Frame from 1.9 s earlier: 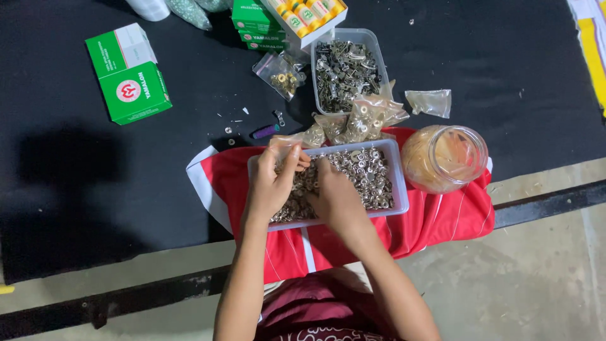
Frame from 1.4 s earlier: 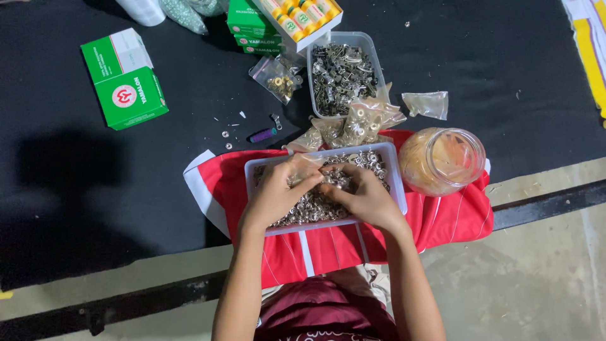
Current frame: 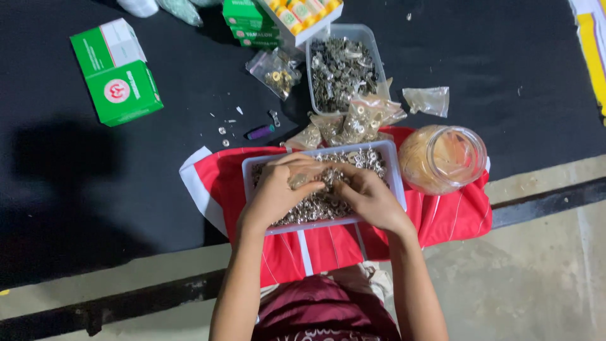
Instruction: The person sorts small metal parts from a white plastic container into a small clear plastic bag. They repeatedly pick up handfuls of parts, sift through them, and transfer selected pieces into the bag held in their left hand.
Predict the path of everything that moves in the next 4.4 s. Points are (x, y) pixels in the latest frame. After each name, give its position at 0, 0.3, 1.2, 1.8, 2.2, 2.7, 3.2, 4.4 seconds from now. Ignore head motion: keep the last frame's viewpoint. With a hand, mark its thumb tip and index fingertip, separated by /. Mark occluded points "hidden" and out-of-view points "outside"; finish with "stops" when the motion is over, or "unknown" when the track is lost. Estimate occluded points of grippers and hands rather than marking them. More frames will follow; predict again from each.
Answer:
small clear plastic bag of metal parts: (302, 177) (302, 181) (300, 180) (301, 182) (302, 181) (297, 173) (287, 167) (298, 176)
left hand: (323, 182)/(323, 163) (320, 182)/(320, 169) (320, 179)/(325, 174) (322, 182)/(327, 176) (326, 182)/(331, 172) (315, 172)/(315, 164) (307, 159)/(309, 151) (315, 178)/(317, 170)
right hand: (333, 183)/(315, 165) (333, 187)/(319, 171) (327, 182)/(319, 168) (331, 178)/(324, 172) (328, 181)/(322, 173) (333, 182)/(329, 174) (324, 189)/(315, 181) (328, 183)/(327, 176)

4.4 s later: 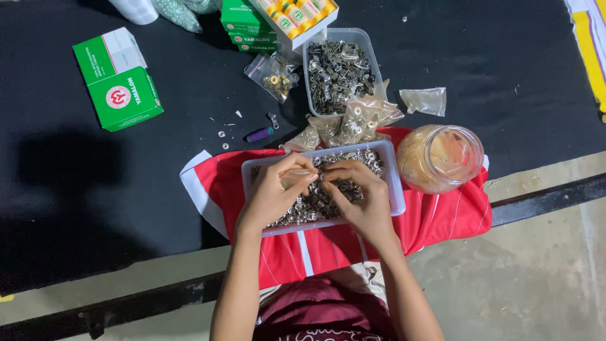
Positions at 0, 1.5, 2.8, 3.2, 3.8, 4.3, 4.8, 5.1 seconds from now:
small clear plastic bag of metal parts: (295, 177) (297, 180) (298, 181) (298, 183) (298, 182) (308, 177) (293, 171) (300, 177)
left hand: (313, 180)/(314, 171) (315, 182)/(323, 172) (324, 184)/(327, 179) (324, 187)/(325, 176) (303, 190)/(317, 177) (327, 185)/(325, 172) (313, 171)/(293, 161) (320, 184)/(317, 168)
right hand: (325, 184)/(324, 177) (321, 186)/(326, 174) (328, 185)/(328, 180) (335, 182)/(337, 178) (311, 189)/(307, 182) (324, 181)/(322, 177) (342, 188)/(343, 173) (339, 180)/(338, 174)

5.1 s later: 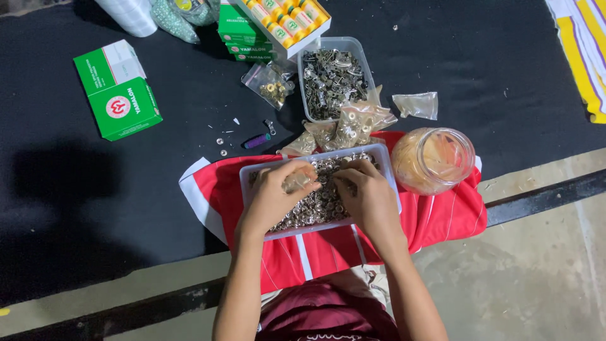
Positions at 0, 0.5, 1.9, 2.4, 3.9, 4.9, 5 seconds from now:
small clear plastic bag of metal parts: (296, 180) (299, 182) (296, 179) (298, 180) (299, 187) (283, 170) (285, 170)
left hand: (316, 187)/(313, 171) (303, 189)/(313, 170) (308, 180)/(312, 162) (311, 186)/(316, 161) (318, 199)/(317, 169) (307, 171)/(298, 156) (309, 175)/(294, 153)

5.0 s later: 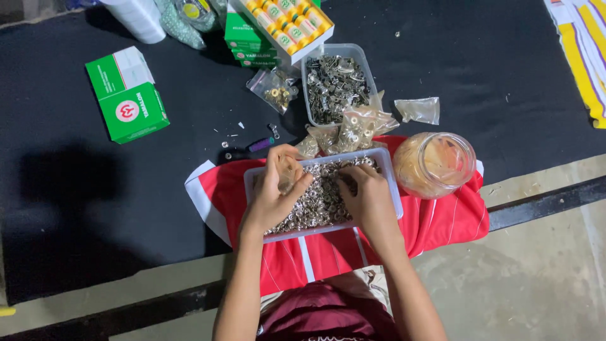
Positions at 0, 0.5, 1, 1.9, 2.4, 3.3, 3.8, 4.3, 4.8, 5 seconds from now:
small clear plastic bag of metal parts: (288, 172) (294, 178) (288, 170) (286, 166) (283, 167) (284, 168) (293, 180) (293, 180) (296, 180) (301, 183)
left hand: (312, 177)/(297, 156) (318, 182)/(309, 165) (311, 173)/(294, 158) (305, 172)/(290, 151) (303, 170)/(295, 158) (300, 169)/(288, 159) (318, 190)/(306, 164) (314, 187)/(308, 167) (316, 189)/(311, 167) (314, 188)/(315, 170)
right hand: (339, 182)/(339, 171) (345, 184)/(341, 174) (321, 191)/(316, 178) (329, 182)/(323, 174) (329, 190)/(330, 183) (319, 185)/(320, 175) (324, 187)/(318, 175) (324, 185)/(316, 178) (323, 189)/(324, 178) (338, 179)/(339, 170)

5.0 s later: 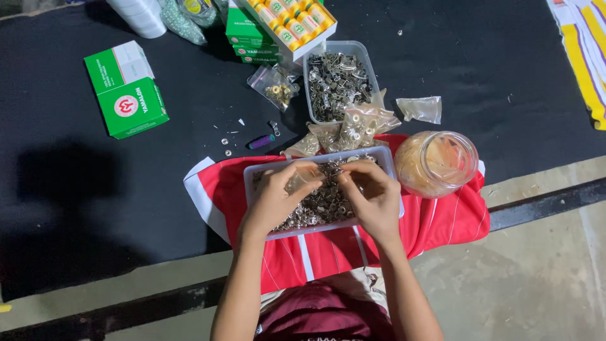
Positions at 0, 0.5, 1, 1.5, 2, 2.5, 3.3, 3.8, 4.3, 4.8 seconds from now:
small clear plastic bag of metal parts: (302, 180) (292, 168) (272, 161) (265, 166) (275, 163) (298, 177) (314, 190) (297, 181) stops
left hand: (315, 185)/(317, 167) (302, 171)/(305, 149) (299, 163)/(279, 157) (278, 155)/(275, 140) (297, 164)/(285, 144) (315, 181)/(307, 168) (315, 206)/(320, 181) (314, 184)/(317, 170) (310, 183)/(316, 175) (308, 182)/(316, 171)
right hand: (340, 177)/(341, 167) (332, 179)/(331, 168) (315, 192)/(312, 179) (288, 217)/(284, 212) (345, 189)/(346, 176) (327, 196)/(328, 183) (335, 188)/(332, 179) (325, 184)/(322, 167) stops

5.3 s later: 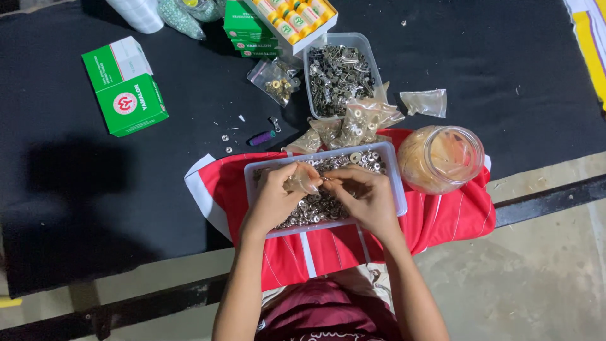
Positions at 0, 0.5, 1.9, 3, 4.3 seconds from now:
small clear plastic bag of metal parts: (302, 181) (306, 189) (254, 182) (276, 169) (261, 162)
left hand: (313, 190)/(317, 176) (317, 202)/(325, 174) (228, 171)/(264, 154) (281, 182)/(296, 155) (272, 166)/(277, 145)
right hand: (326, 184)/(324, 174) (321, 194)/(315, 188) (315, 191)/(306, 184) (304, 183)/(299, 176) (299, 190)/(298, 183)

